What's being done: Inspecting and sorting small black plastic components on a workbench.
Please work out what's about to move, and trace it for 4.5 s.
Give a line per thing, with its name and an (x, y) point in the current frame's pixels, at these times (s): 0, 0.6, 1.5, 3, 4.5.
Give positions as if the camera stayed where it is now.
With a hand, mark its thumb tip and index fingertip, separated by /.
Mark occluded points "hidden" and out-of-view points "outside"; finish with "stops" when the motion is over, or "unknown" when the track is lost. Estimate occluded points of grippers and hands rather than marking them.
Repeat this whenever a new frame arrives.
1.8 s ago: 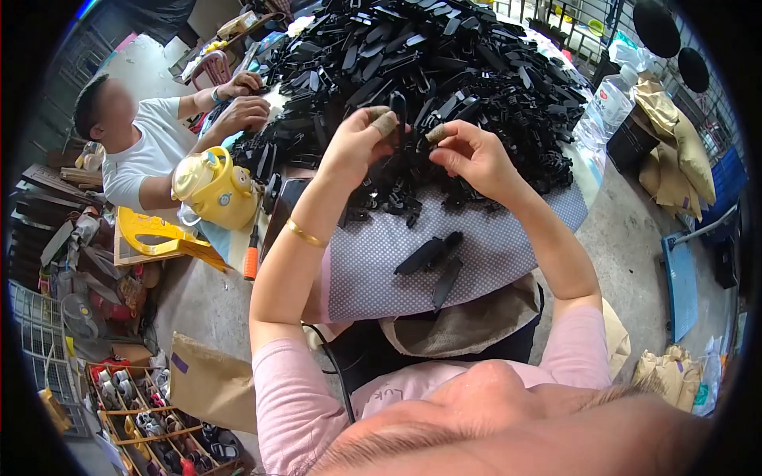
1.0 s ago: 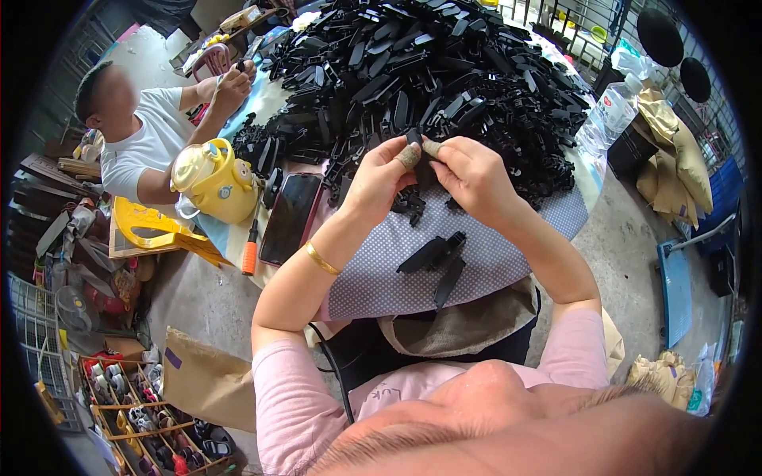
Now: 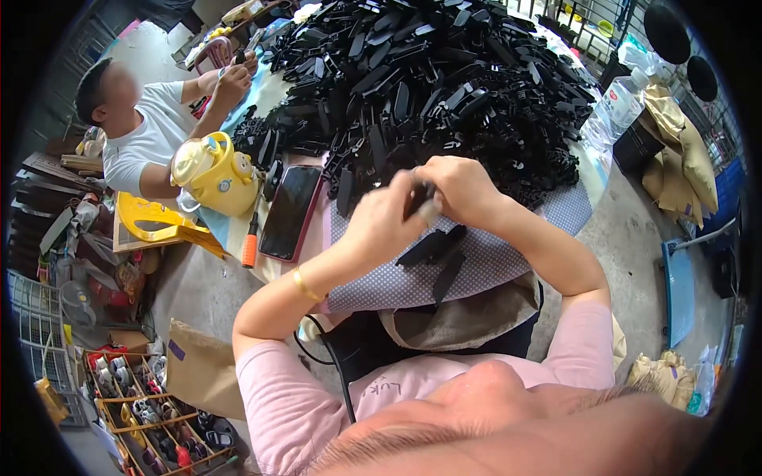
black plastic component: (419, 199) (403, 234) stops
black plastic component: hidden (351, 165) (414, 156) (424, 248) (424, 248)
left hand: (433, 207)/(416, 186) (359, 178)/(347, 151) (412, 152)/(420, 142) (340, 167)/(324, 146) (402, 137)/(421, 139)
right hand: (427, 189)/(420, 180) (425, 168)/(418, 160) (440, 156)/(441, 143) (432, 197)/(416, 186) (439, 155)/(433, 145)

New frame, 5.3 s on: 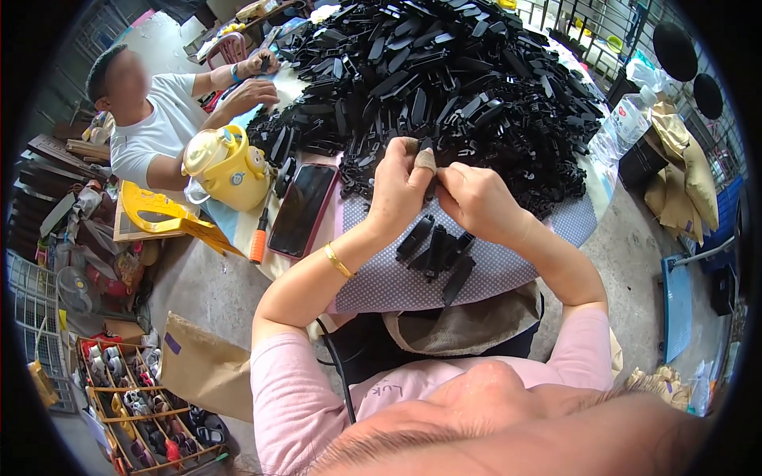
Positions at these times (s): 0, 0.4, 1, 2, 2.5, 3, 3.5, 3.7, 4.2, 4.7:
black plastic component: (429, 167) (426, 149) (484, 278) stops
black plastic component: hidden hidden (418, 101) (445, 153) (434, 154) (438, 153) (433, 154) (431, 157) (470, 217) (478, 257)
left hand: (429, 153)/(416, 151) (423, 146)/(408, 139) (424, 108)/(401, 108) (440, 156)/(447, 137) (420, 135)/(440, 132) (430, 142)/(442, 138) (434, 147)/(422, 138) (432, 149)/(420, 144) (472, 227)/(474, 206) (418, 141)/(434, 155)
right hand: (439, 192)/(443, 184) (463, 180)/(446, 172) (453, 185)/(457, 170) (470, 139)/(466, 122) (449, 161)/(451, 154) (452, 154)/(457, 143) (448, 177)/(449, 168) (441, 187)/(444, 178) (490, 111)/(474, 92) (441, 177)/(430, 148)

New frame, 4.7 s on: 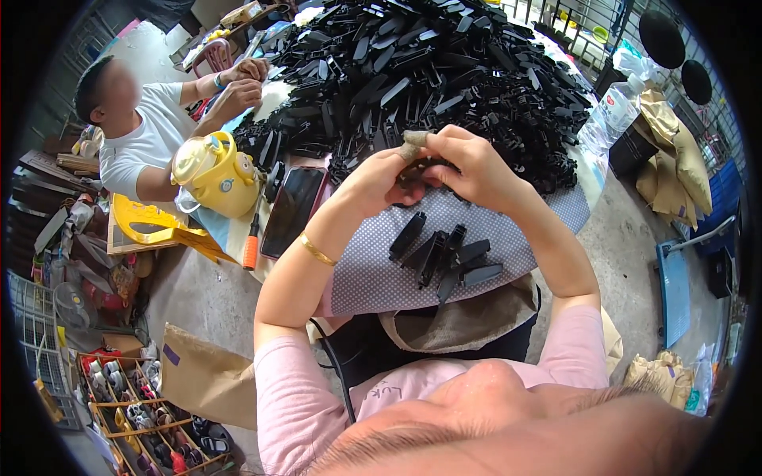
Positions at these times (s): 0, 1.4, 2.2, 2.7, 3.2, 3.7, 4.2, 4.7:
black plastic component: (416, 171) (421, 164) (451, 189) (456, 242) stops
black plastic component: hidden hidden hidden (451, 100) (402, 128) (403, 136) (422, 151) (423, 146)
left hand: (407, 140)/(424, 153) (416, 141)/(420, 141) (462, 197)/(459, 182) (400, 128)/(429, 145) (397, 131)/(403, 130) (392, 128)/(402, 124) (416, 145)/(423, 133) (414, 142)/(417, 129)
right hand: (432, 175)/(419, 145) (439, 171)/(433, 154) (461, 106)/(444, 88) (450, 106)/(437, 86) (450, 149)/(438, 134) (451, 140)/(440, 128) (442, 152)/(423, 123) (439, 127)/(436, 124)

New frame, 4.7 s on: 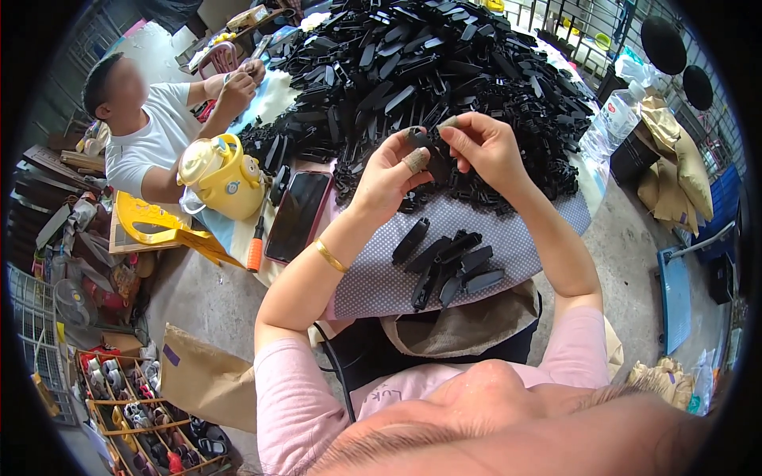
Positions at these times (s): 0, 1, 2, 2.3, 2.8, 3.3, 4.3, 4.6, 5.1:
black plastic component: (429, 152) (418, 162) (480, 246) stops
black plastic component: hidden hidden (420, 103) (403, 129) (402, 135) (406, 137) (407, 148) (410, 143) (393, 149)
left hand: (418, 149)/(422, 136) (416, 147)/(410, 145) (423, 151)/(410, 128) (414, 143)/(410, 124) (406, 139)/(416, 132) (408, 149)/(405, 139) (411, 143)/(421, 138) (415, 144)/(410, 141) (401, 139)/(386, 134)
right hand: (444, 134)/(441, 131) (430, 182)/(434, 176) (435, 113)/(427, 91) (422, 138)/(413, 127) (426, 144)/(416, 121) (422, 164)/(425, 138) (427, 154)/(426, 136) (428, 158)/(427, 145) (414, 201)/(411, 178)

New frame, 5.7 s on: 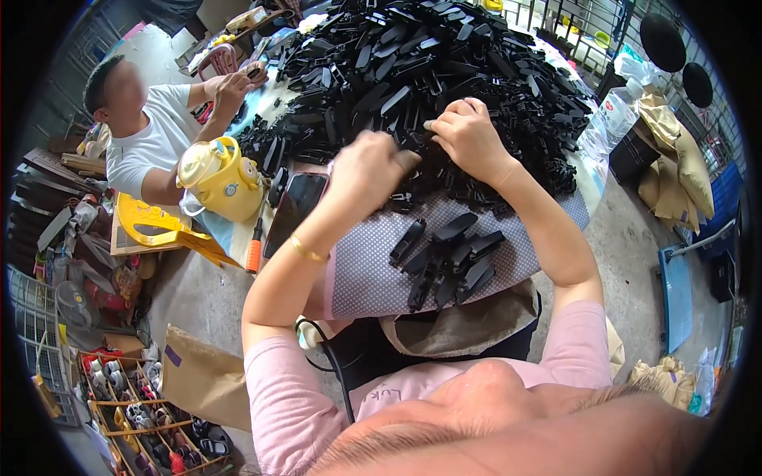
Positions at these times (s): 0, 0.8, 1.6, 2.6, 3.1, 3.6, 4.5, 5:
black plastic component: hidden (398, 139) (400, 149) (443, 223) stops
black plastic component: hidden hidden hidden (418, 140) (403, 161) (399, 168) (406, 157) (401, 168)
left hand: (414, 169)/(393, 167) (382, 123)/(398, 119) (398, 133)/(389, 117) (439, 184)/(431, 177) (409, 151)/(397, 133) (387, 138)/(389, 144) (397, 142)/(410, 139) (400, 138)/(394, 146)
right hand: (438, 137)/(432, 126) (424, 141)/(423, 127) (416, 171)/(419, 161) (431, 144)/(423, 125) (419, 156)/(411, 152) (432, 149)/(414, 131) (427, 153)/(420, 141) (416, 177)/(424, 173)

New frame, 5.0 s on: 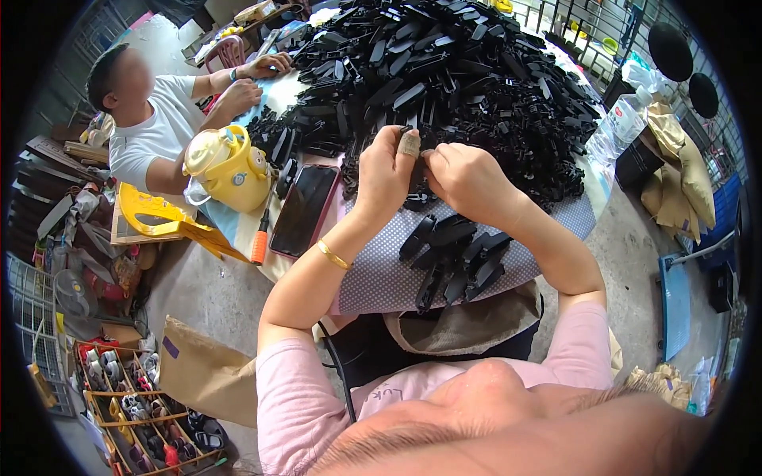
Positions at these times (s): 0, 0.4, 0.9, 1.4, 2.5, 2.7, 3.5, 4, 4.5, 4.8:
black plastic component: (417, 163) (407, 168) (456, 201) (456, 225) (456, 225) (456, 225) (456, 225) hidden hidden hidden
black plastic component: hidden hidden hidden (415, 118) (424, 138) (426, 139) (421, 121) (467, 233) (454, 220) (454, 220)
left hand: (415, 134)/(408, 142) (400, 130)/(395, 141) (459, 191)/(442, 193) (414, 133)/(398, 125) (415, 130)/(423, 115) (420, 132)/(428, 119) (418, 131)/(403, 123) (477, 234)/(467, 218) (430, 120)/(415, 111) (423, 117)/(428, 108)
right hand: (429, 174)/(437, 169) (427, 200)/(417, 180) (456, 157)/(448, 144) (465, 130)/(463, 117) (438, 143)/(438, 125) (444, 144)/(439, 126) (432, 183)/(429, 168) (451, 144)/(439, 128) (463, 131)/(462, 117) (461, 114)/(459, 102)

